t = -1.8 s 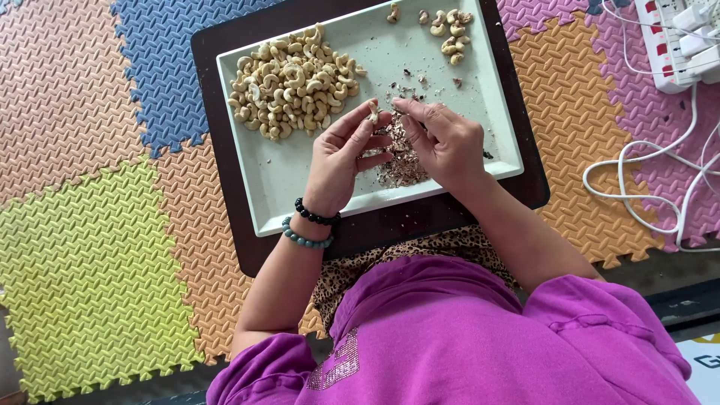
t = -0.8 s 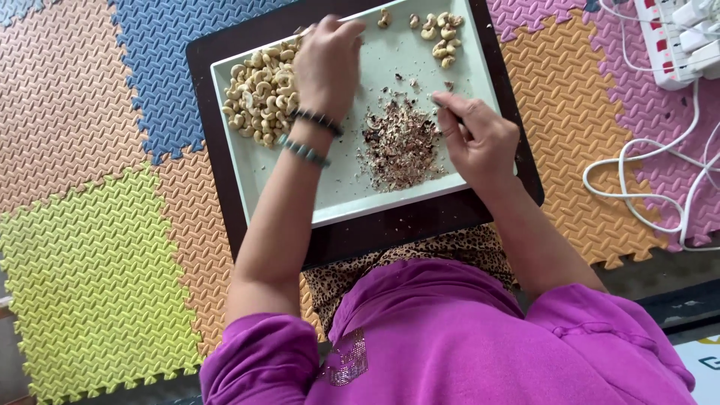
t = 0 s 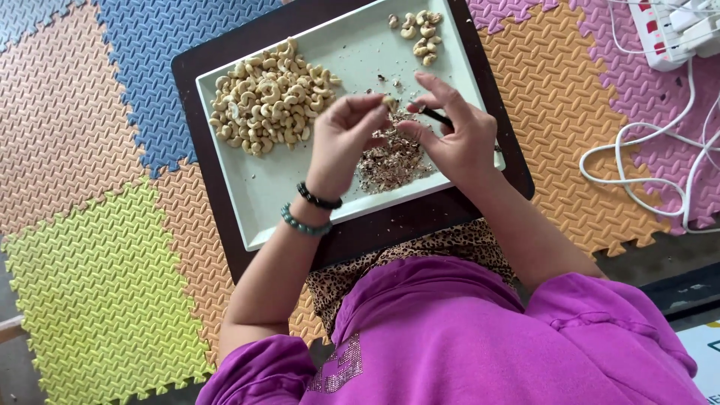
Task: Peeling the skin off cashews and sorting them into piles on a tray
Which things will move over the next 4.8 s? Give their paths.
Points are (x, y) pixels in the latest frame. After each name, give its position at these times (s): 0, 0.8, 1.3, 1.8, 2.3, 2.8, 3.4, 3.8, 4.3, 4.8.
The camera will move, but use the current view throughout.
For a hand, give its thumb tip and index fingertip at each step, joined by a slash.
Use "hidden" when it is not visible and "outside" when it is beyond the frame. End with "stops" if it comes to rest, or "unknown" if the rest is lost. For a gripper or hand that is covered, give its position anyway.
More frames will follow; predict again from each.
small black peeling knife: (436, 116) (418, 119) (416, 134) (417, 134) (420, 133) (418, 137) (414, 133) (412, 136) (414, 136) (424, 137)
cashew: (389, 104) (374, 121) (369, 117) (369, 119) (370, 119) (372, 120) (375, 122) (374, 129) stops
left hand: (380, 115)/(382, 100) (373, 127)/(375, 107) (371, 126)/(367, 99) (368, 123)/(369, 106) (372, 125)/(371, 109) (369, 126)/(378, 115) (371, 130)/(375, 111) (383, 139)/(374, 114) (380, 135)/(375, 113) (379, 137)/(380, 124)
right hand: (397, 127)/(423, 72) (393, 126)/(399, 83) (385, 131)/(379, 117) (391, 131)/(382, 119) (393, 130)/(382, 120) (385, 129)/(379, 121) (385, 128)/(375, 109) (386, 131)/(376, 113) (385, 132)/(376, 115) (388, 130)/(376, 122)

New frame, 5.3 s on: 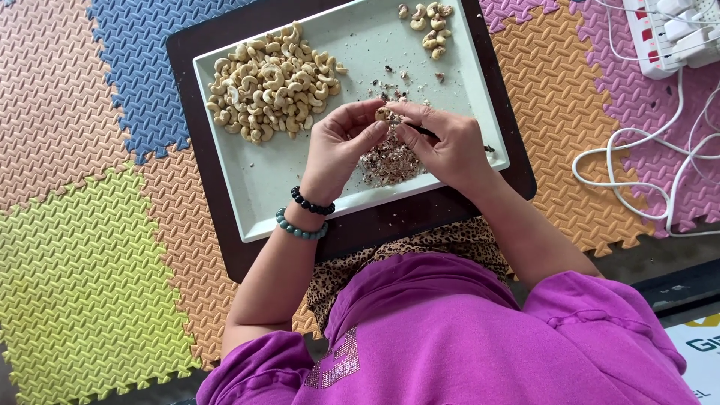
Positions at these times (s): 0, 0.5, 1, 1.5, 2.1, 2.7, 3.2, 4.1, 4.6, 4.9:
left hand: (384, 124)/(377, 101) (392, 132)/(381, 108) (394, 137)/(385, 117) (392, 130)/(386, 112) (375, 117)/(374, 103) (376, 118)/(378, 109) (374, 121)/(379, 116) (374, 124)/(385, 99) (364, 112)/(378, 105) (366, 112)/(381, 107)
right hand: (396, 127)/(389, 103) (395, 126)/(388, 107) (395, 127)/(388, 114) (397, 120)/(394, 115) (396, 127)/(389, 116) (392, 130)/(388, 118) (399, 128)/(388, 120) (400, 122)/(389, 110) stops

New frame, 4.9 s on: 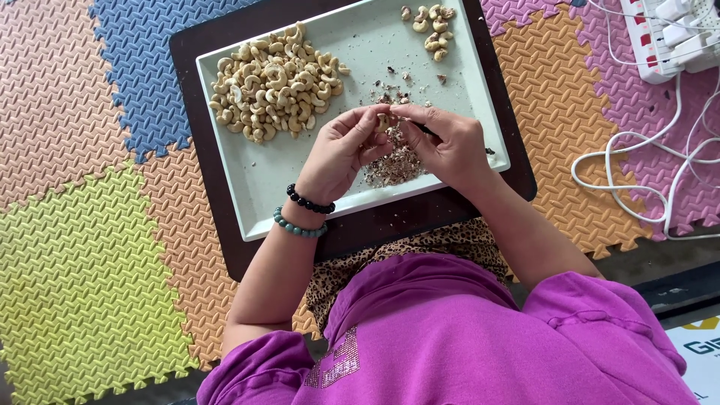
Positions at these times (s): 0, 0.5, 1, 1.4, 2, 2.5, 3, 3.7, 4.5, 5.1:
small black peeling knife: (429, 133) (433, 133) (433, 132) (433, 128) (435, 135) (446, 132) (445, 131) (421, 136) stops
cashew: (440, 54) (440, 54) (440, 54) (440, 54) (440, 54) hidden hidden (365, 129) (377, 113) (385, 118)
cashew: (432, 43) (432, 43) (432, 43) (432, 43) (432, 43) (429, 54) (427, 63) (412, 52) stops
left hand: (369, 111)/(384, 106) (370, 114)/(383, 101) (282, 86)/(279, 71) (322, 88)/(332, 72) (327, 86)/(330, 65) (430, 81)/(445, 60) (407, 83)/(421, 80) (374, 130)/(373, 111) (372, 119)/(378, 99) (380, 130)/(382, 113)
right hand: (402, 120)/(392, 107) (408, 120)/(399, 106) (407, 128)/(402, 107) (408, 125)/(404, 105) (409, 132)/(406, 111) (423, 132)/(422, 110) (423, 131)/(425, 108) (396, 133)/(389, 118) (398, 130)/(392, 111) (397, 130)/(392, 112)

